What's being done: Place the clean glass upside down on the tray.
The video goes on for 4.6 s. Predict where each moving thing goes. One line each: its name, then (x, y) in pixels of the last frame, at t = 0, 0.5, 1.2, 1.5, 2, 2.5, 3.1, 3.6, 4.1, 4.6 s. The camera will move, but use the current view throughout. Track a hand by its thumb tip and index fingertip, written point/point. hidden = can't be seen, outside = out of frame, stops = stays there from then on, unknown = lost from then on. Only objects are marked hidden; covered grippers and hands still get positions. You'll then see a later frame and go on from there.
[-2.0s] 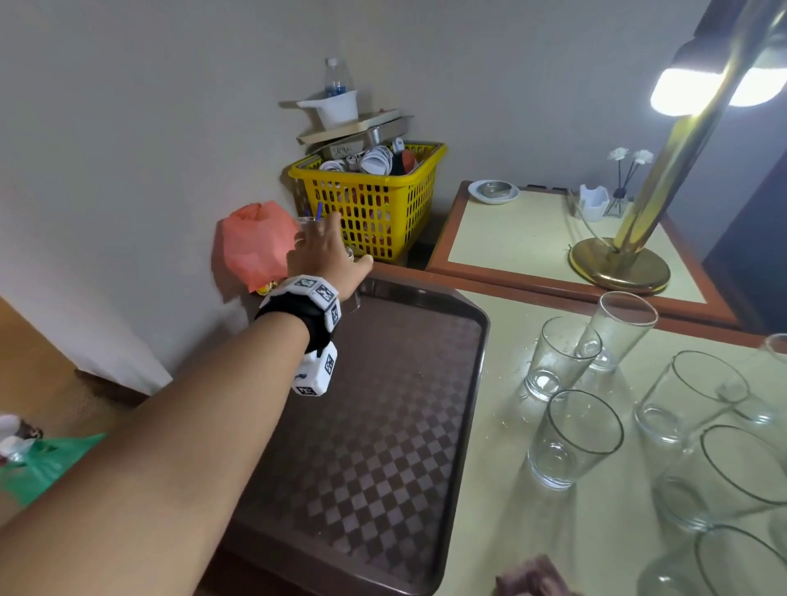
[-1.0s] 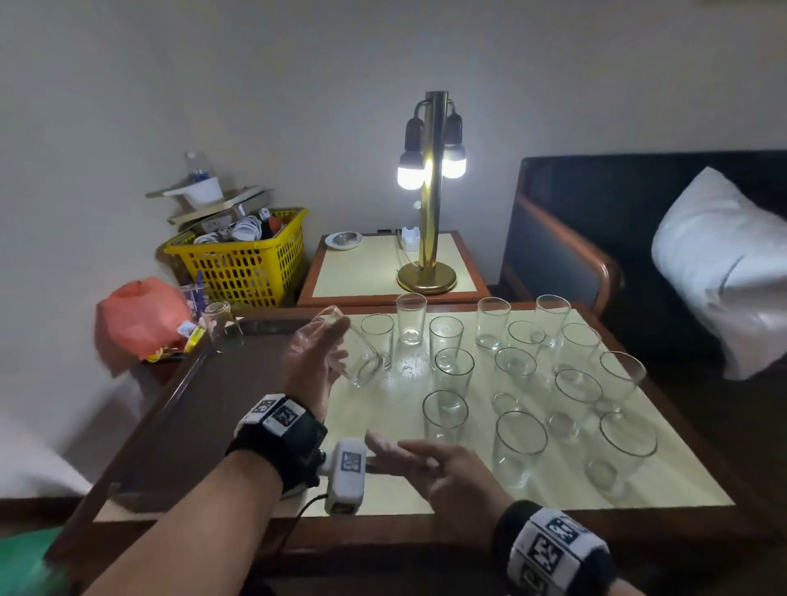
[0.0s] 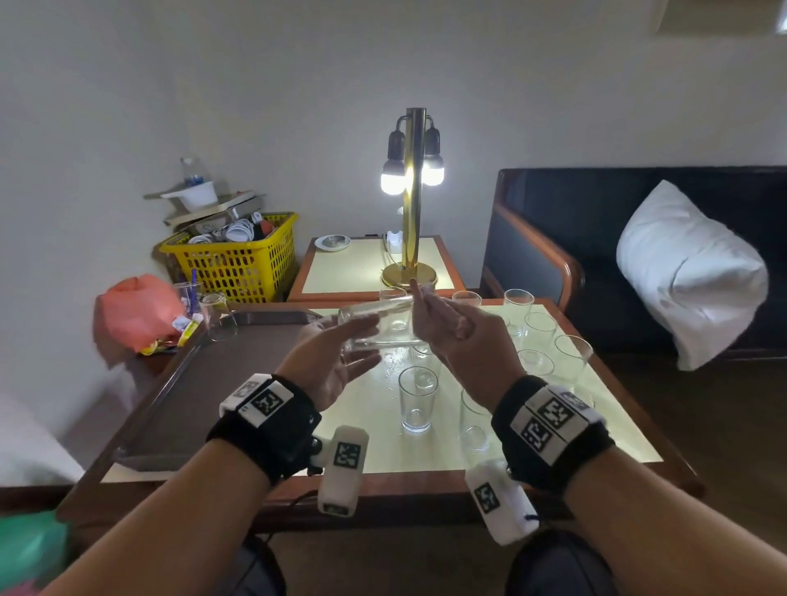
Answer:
clear drinking glass: (379, 324) (402, 324) (428, 311) (428, 315) (424, 316) (410, 312) (422, 320) (418, 321) (404, 311) (399, 310)
small pinkish-brown cloth: (425, 315) (426, 288) (459, 314) (461, 312) (448, 313) (434, 313) (448, 308) (441, 311) (426, 307) (419, 308)
left hand: (377, 320)/(370, 320) (400, 272)/(394, 292) (435, 275)/(435, 292) (429, 278)/(437, 291) (412, 271)/(438, 293) (402, 269)/(426, 291) (420, 280)/(433, 297) (415, 283)/(431, 305) (397, 269)/(420, 291) (389, 268)/(414, 292)
right hand: (427, 311)/(414, 304) (453, 304)/(437, 287) (460, 294)/(455, 290) (465, 273)/(447, 266) (451, 291)/(438, 279) (434, 298)/(427, 281) (444, 287)/(434, 275) (439, 291)/(431, 277) (428, 294)/(418, 280) (421, 297)/(413, 285)

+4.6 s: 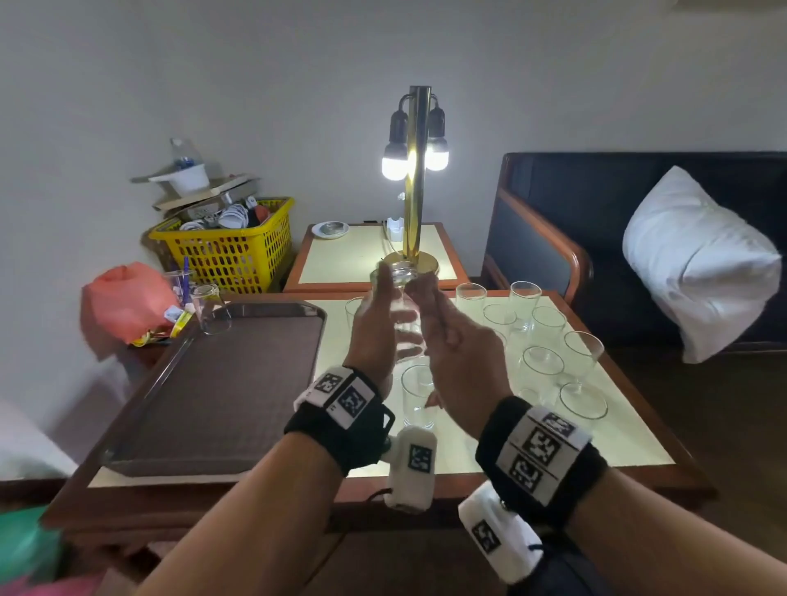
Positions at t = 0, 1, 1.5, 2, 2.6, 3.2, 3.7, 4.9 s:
clear drinking glass: (405, 310) (418, 311) (433, 313) (436, 320) (435, 310) (407, 298) (409, 299) (433, 314)
small pinkish-brown cloth: (428, 310) (446, 301) (461, 299) (465, 306) (465, 296) (436, 299) (438, 296) (463, 302)
left hand: (395, 264)/(421, 289) (427, 263)/(421, 281) (429, 272)/(428, 289) (439, 283)/(441, 300) (444, 273)/(437, 289) (412, 254)/(427, 277) (422, 252)/(428, 278) (432, 277)/(438, 299)
right hand: (431, 298)/(421, 284) (446, 283)/(431, 273) (460, 274)/(444, 264) (462, 280)/(448, 272) (464, 267)/(444, 262) (441, 276)/(423, 275) (445, 273)/(429, 262) (461, 279)/(447, 273)

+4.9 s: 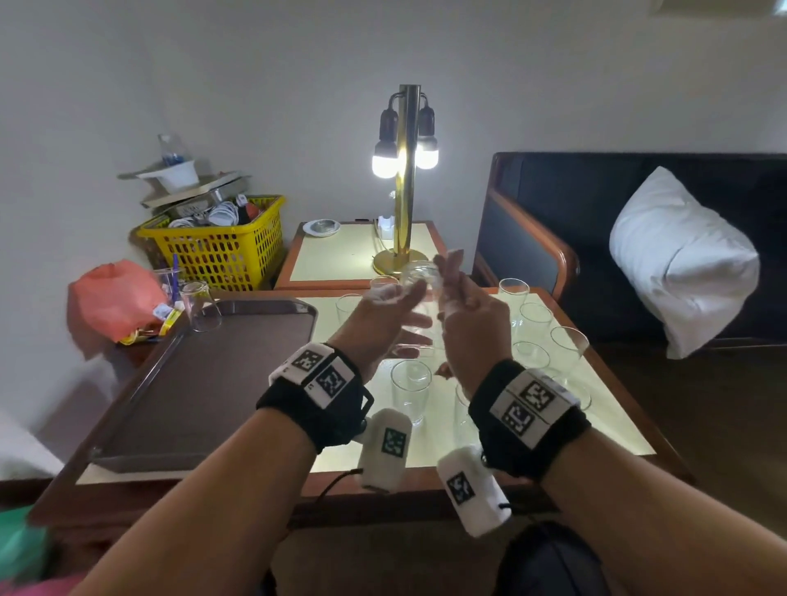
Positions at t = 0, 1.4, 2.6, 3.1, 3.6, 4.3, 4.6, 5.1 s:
clear drinking glass: (421, 308) (425, 311) (385, 299) (395, 301) (413, 308) (407, 307) (411, 307) (391, 301)
small pinkish-brown cloth: (449, 296) (452, 296) (411, 302) (420, 302) (442, 292) (430, 296) (438, 294) (415, 298)
left hand: (419, 272)/(425, 294) (419, 276)/(417, 291) (379, 250)/(404, 281) (399, 256)/(408, 283) (417, 266)/(409, 287) (405, 265)/(418, 287) (407, 266)/(422, 287) (379, 255)/(408, 276)
right hand: (447, 273)/(434, 268) (450, 275)/(443, 260) (413, 282)/(397, 293) (424, 277)/(404, 288) (439, 269)/(424, 265) (430, 275)/(419, 265) (439, 270)/(424, 265) (414, 280)/(398, 279)

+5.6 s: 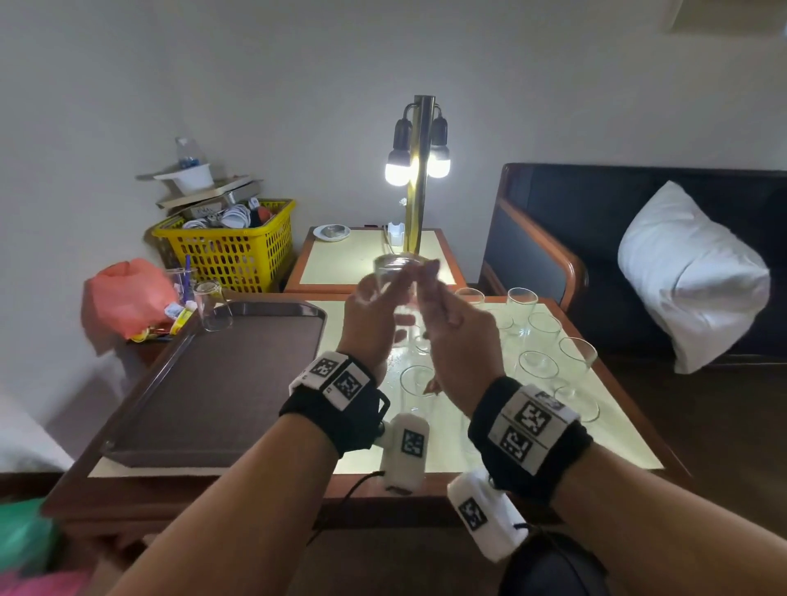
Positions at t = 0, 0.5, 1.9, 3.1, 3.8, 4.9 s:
clear drinking glass: (403, 302) (424, 308) (408, 337) (422, 349) (422, 342) (385, 315)
small pinkish-brown cloth: (429, 302) (455, 292) (422, 315) (433, 322) (424, 311) (451, 291)
left hand: (414, 260)/(414, 276) (426, 273)/(425, 281) (428, 356)/(399, 304) (440, 364)/(410, 314) (446, 359)/(416, 311) (411, 307)/(370, 291)
right hand: (434, 280)/(418, 275) (453, 264)/(437, 253) (428, 313)/(419, 303) (440, 321)/(432, 311) (433, 312)/(422, 302) (451, 287)/(444, 280)

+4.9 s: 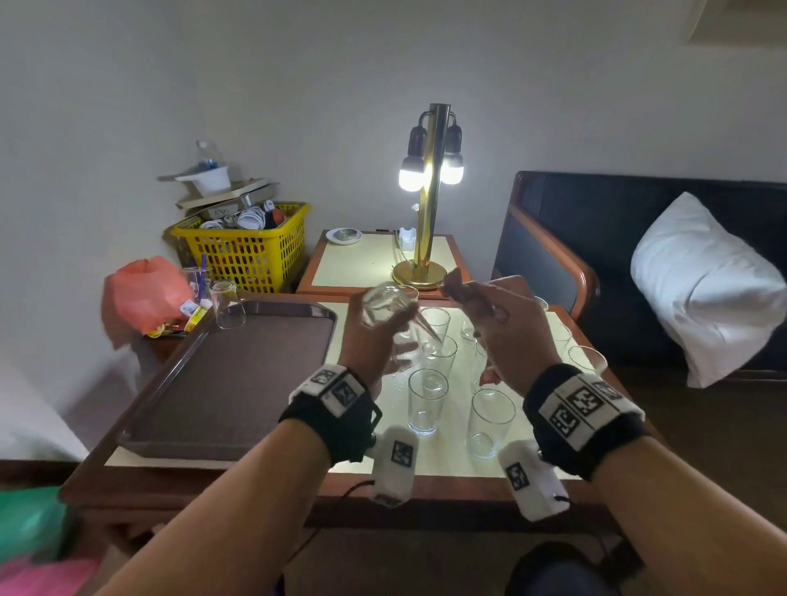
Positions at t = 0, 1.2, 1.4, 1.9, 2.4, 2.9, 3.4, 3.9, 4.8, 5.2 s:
clear drinking glass: (396, 317) (420, 316) (417, 310) (414, 308) (422, 306) (418, 315) (425, 312) stops
small pinkish-brown cloth: (462, 295) (421, 325) (419, 321) (417, 321) (424, 317) (422, 327) (430, 329) (431, 323) stops
left hand: (422, 309)/(383, 293) (426, 296)/(397, 295) (408, 281)/(387, 286) (409, 276)/(384, 280) (420, 277)/(392, 282) (421, 278)/(391, 283) (429, 287)/(398, 286) (429, 279)/(398, 280) (427, 270)/(394, 277) (420, 274)/(382, 279)
right hand: (463, 291)/(456, 284) (420, 363)/(394, 319) (433, 355)/(427, 371) (430, 353)/(395, 332) (431, 351)/(397, 314) (430, 360)/(390, 322) (427, 361)/(392, 327) (425, 352)/(395, 304) (436, 351)/(404, 334) (442, 351)/(418, 352)

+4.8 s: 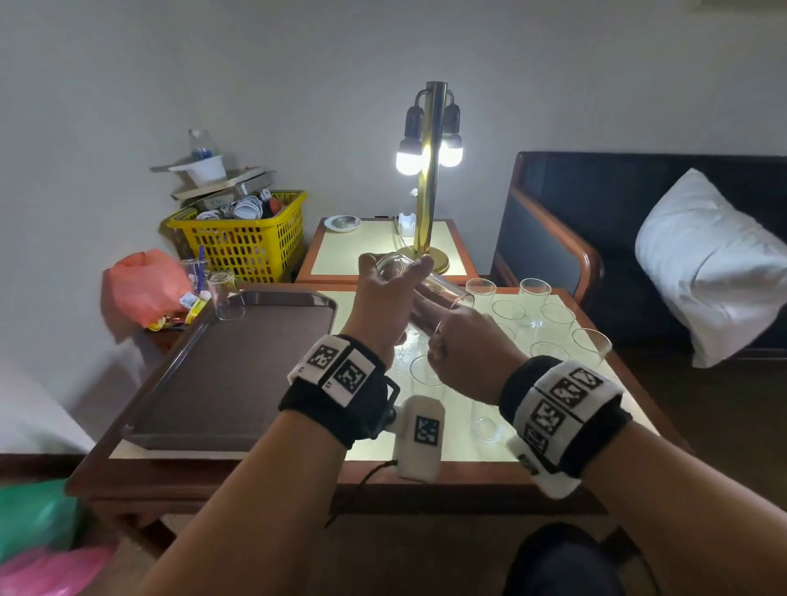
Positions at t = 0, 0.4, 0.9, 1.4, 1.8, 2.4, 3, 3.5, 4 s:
clear drinking glass: (425, 291) (422, 293) (424, 292) (416, 304) (412, 302) (405, 313) (409, 299) (398, 300) (367, 302)
small pinkish-brown cloth: (429, 306) (426, 307) (430, 308) (421, 316) (415, 313) (410, 327) (416, 313) (403, 313) (370, 312)
left hand: (426, 254)/(392, 262) (418, 258)/(380, 264) (429, 262)/(391, 264) (414, 270)/(382, 273) (402, 267)/(379, 274) (406, 279)/(383, 281) (409, 274)/(384, 272) (389, 271)/(374, 275) (361, 265)/(344, 282)
right hand: (436, 337)/(403, 320) (442, 337)/(418, 339) (432, 343)/(392, 306) (425, 351)/(385, 319) (427, 343)/(384, 298) (402, 368)/(376, 310) (401, 355)/(383, 313) (400, 354)/(373, 321) (363, 335)/(355, 294)

